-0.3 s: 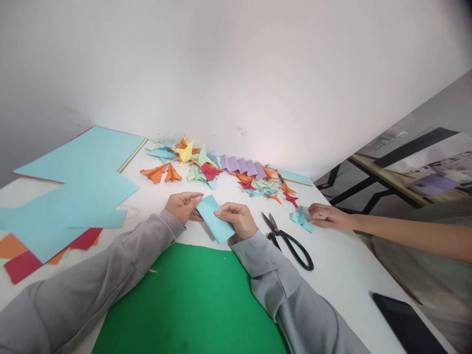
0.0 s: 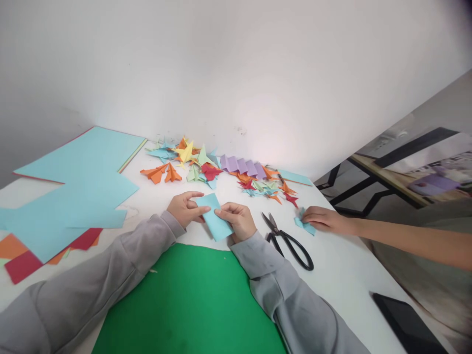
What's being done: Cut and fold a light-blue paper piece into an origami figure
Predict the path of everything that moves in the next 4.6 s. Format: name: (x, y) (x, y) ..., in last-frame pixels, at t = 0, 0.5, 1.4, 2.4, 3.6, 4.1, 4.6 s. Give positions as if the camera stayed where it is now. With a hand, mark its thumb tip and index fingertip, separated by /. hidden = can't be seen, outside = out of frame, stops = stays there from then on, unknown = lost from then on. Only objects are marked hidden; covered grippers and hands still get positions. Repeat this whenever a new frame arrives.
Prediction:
light-blue folded paper piece: (214, 217) (213, 216) (207, 219) (212, 209) (215, 207) (209, 211) (213, 209)
left hand: (212, 206)/(203, 195) (213, 206)/(203, 196) (210, 207)/(205, 207) (218, 221)/(207, 213) (221, 216)/(202, 218) (209, 198)/(200, 216) (215, 206)/(203, 216)

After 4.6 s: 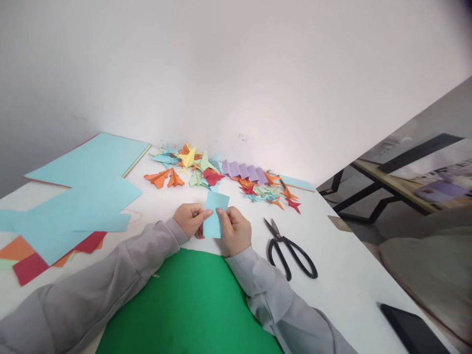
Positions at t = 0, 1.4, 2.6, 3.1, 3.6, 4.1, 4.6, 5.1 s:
light-blue folded paper piece: (215, 214) (222, 209) (207, 202) (211, 206) (208, 203) (206, 201) (214, 204) (217, 202)
left hand: (216, 211)/(205, 221) (217, 220)/(202, 234) (212, 213)/(209, 221) (213, 217)/(208, 223) (213, 214)/(207, 223) (212, 211)/(204, 220) (216, 215)/(203, 218) (214, 212)/(204, 213)
right hand: (220, 210)/(222, 223) (227, 204)/(232, 221) (211, 213)/(212, 219) (209, 216)/(211, 222) (217, 213)/(228, 218) (222, 209)/(227, 215) (215, 211)/(221, 220) (217, 211)/(222, 214)

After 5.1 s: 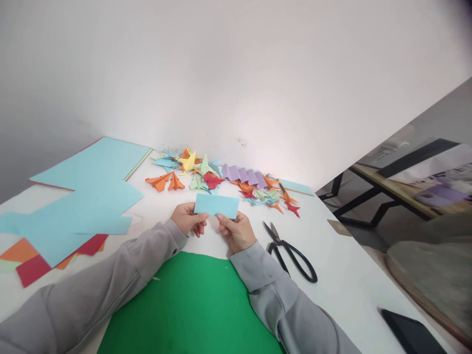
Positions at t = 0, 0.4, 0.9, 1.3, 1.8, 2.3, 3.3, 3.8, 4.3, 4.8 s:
light-blue folded paper piece: (217, 206) (218, 205) (219, 201) (219, 201) (220, 209) (217, 209) (216, 207) (212, 214) (210, 215) (206, 210)
left hand: (214, 215)/(204, 216) (212, 213)/(199, 216) (208, 207)/(206, 212) (205, 204)/(205, 211) (215, 215)/(208, 219) (212, 211)/(207, 219) (208, 206)/(202, 215) (213, 213)/(205, 214) (210, 208)/(204, 215) (220, 218)/(215, 211)
right hand: (217, 214)/(222, 218) (218, 213)/(224, 217) (232, 203)/(227, 214) (234, 201)/(226, 213) (216, 215)/(218, 222) (228, 208)/(226, 210) (228, 209)/(229, 213) (224, 212)/(223, 217) stops

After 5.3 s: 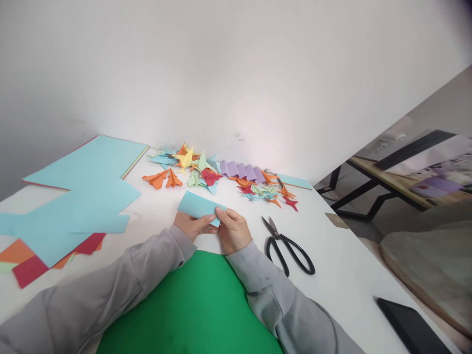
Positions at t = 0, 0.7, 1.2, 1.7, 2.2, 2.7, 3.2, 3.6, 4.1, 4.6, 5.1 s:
light-blue folded paper piece: (201, 208) (202, 207) (204, 205) (200, 201) (201, 202) (200, 201) (204, 202) (209, 205) stops
left hand: (219, 215)/(213, 208) (222, 227)/(215, 218) (217, 218)/(213, 215) (214, 216)/(204, 219) (214, 217)/(204, 219) (214, 215)/(203, 218) (213, 215)/(203, 215) (212, 211)/(205, 216) (203, 198)/(203, 217) (210, 204)/(207, 220) (209, 203)/(202, 218)
right hand: (216, 209)/(216, 210) (217, 207)/(217, 213) (219, 207)/(221, 213) (210, 217)/(212, 211) (209, 220)/(214, 210) (212, 216)/(215, 209) (211, 216)/(216, 220) (208, 217)/(210, 221) (207, 218)/(210, 222) (210, 216)/(213, 222) (206, 219)/(208, 226)

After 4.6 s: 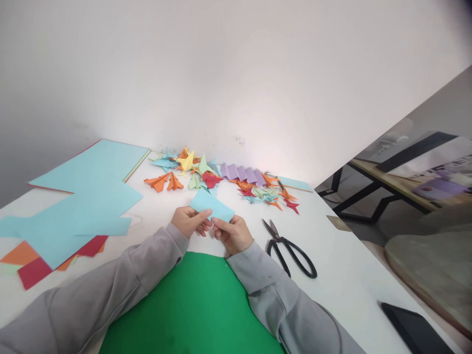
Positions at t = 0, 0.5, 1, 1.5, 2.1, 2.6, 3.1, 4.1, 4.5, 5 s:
light-blue folded paper piece: (212, 206) (213, 209) (211, 212) (212, 212) (210, 219) (208, 219) (211, 216) (216, 217) (213, 222) (212, 222)
left hand: (211, 207)/(208, 222) (210, 205)/(203, 221) (203, 200)/(195, 215) (192, 191)/(194, 211) (208, 210)/(205, 212) (209, 214)/(206, 212) (205, 207)/(204, 205) (214, 223)/(206, 221) (215, 225)/(204, 214) (212, 215)/(208, 211)
right hand: (211, 219)/(214, 224) (207, 221)/(209, 229) (205, 223)/(207, 233) (205, 223)/(208, 233) (219, 213)/(219, 219) (216, 215)/(218, 218) (217, 215)/(221, 218) (214, 217)/(219, 218) (213, 217)/(215, 214) (213, 218)/(214, 217)

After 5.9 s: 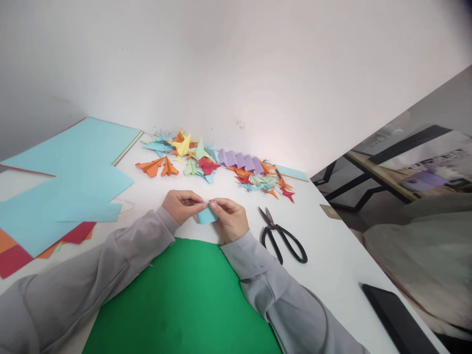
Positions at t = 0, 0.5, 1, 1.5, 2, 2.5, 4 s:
right hand: (210, 204)/(212, 201) (210, 205)/(211, 201) (210, 204)/(212, 201) (209, 205)/(211, 204) (213, 203)/(216, 204) (212, 203)/(214, 204) (213, 199)/(216, 217)

